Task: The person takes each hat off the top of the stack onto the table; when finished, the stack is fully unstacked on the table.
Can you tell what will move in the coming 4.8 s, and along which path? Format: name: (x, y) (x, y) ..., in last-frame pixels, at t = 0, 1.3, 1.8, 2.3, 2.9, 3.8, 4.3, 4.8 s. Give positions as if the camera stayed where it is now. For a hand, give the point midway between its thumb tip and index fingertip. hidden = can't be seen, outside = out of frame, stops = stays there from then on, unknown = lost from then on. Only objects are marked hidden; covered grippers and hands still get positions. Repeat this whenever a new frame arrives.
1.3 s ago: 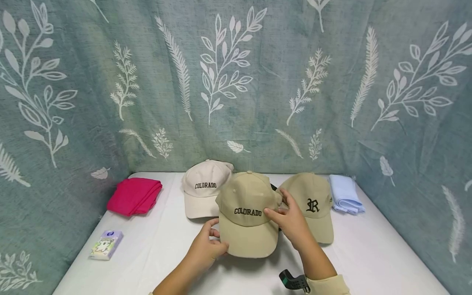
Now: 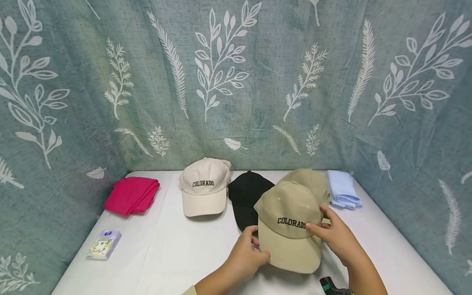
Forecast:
khaki COLORADO cap: (290, 226) (323, 244) (322, 247) (323, 247) (319, 241) stops
left hand: (268, 237) (304, 258) (303, 263) (302, 259) (292, 253) (253, 234) (232, 225) (207, 219)
right hand: (313, 210) (346, 226) (342, 232) (346, 231) (359, 217) (290, 199) (258, 195) (240, 192)

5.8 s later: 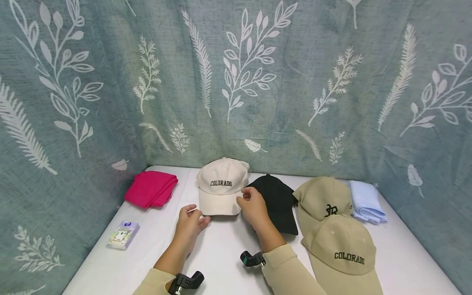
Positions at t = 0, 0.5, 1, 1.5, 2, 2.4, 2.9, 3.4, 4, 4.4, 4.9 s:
cream COLORADO cap: (221, 187) (221, 187) (222, 186) (222, 187) (220, 188) (218, 191) (219, 194) (226, 204) (240, 214) (253, 222) (269, 231)
left hand: (205, 206) (206, 205) (205, 206) (206, 205) (206, 204) (207, 205) (209, 208) (214, 216) (225, 226) (238, 234) (255, 245)
right hand: (245, 192) (245, 189) (241, 194) (239, 195) (239, 195) (237, 197) (241, 198) (254, 193) (266, 198) (279, 204) (296, 210)

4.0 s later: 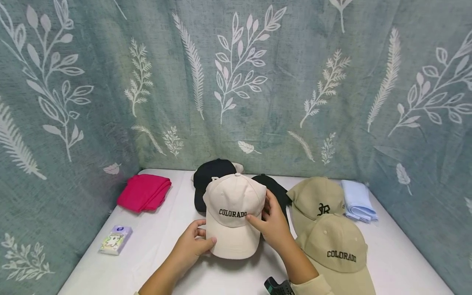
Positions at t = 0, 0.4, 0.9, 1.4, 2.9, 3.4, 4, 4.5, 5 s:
cream COLORADO cap: (234, 216) (246, 223) (263, 232) (271, 239) (273, 243) (274, 243) (267, 245) stops
left hand: (219, 227) (231, 235) (248, 246) (255, 249) (259, 255) (257, 251) (247, 240) (233, 232) (208, 213)
right hand: (259, 198) (272, 204) (289, 210) (292, 219) (293, 222) (296, 220) (303, 210) (300, 206) (275, 192)

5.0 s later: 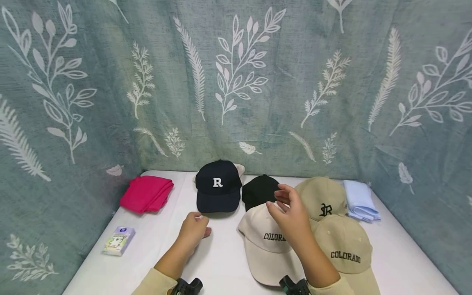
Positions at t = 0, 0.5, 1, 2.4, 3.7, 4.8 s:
navy cap with white R: (218, 186) (218, 186) (217, 186) (217, 186) (213, 188) (206, 199)
left hand: (210, 214) (207, 206) (206, 204) (204, 201) (203, 199) (200, 208)
right hand: (276, 192) (250, 182) (237, 176) (236, 183) (233, 186) (228, 195)

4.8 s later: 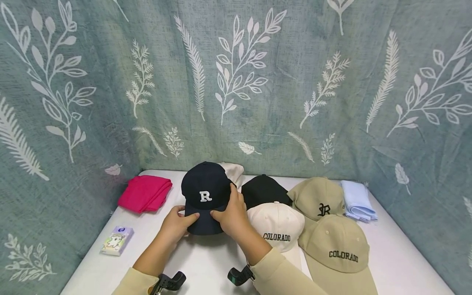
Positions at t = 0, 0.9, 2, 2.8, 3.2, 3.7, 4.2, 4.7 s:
navy cap with white R: (206, 198) (204, 215) (209, 239) (209, 248) stops
left hand: (199, 208) (196, 219) (196, 239) (193, 252) (193, 251) (185, 240) (187, 206) (198, 185)
right hand: (227, 195) (229, 211) (233, 229) (235, 240) (236, 241) (240, 224) (245, 188) (240, 178)

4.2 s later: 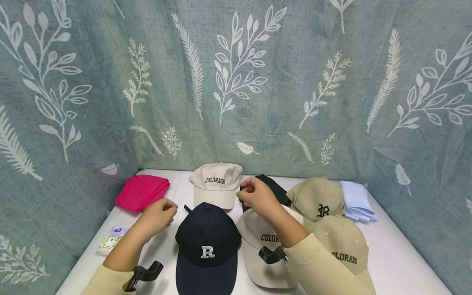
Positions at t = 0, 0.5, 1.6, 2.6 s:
cream COLORADO cap: (215, 185) (215, 185) (211, 184) (214, 197)
left hand: (184, 207) (196, 186) (209, 183) (204, 197)
right hand: (244, 189) (239, 179) (229, 189) (228, 203)

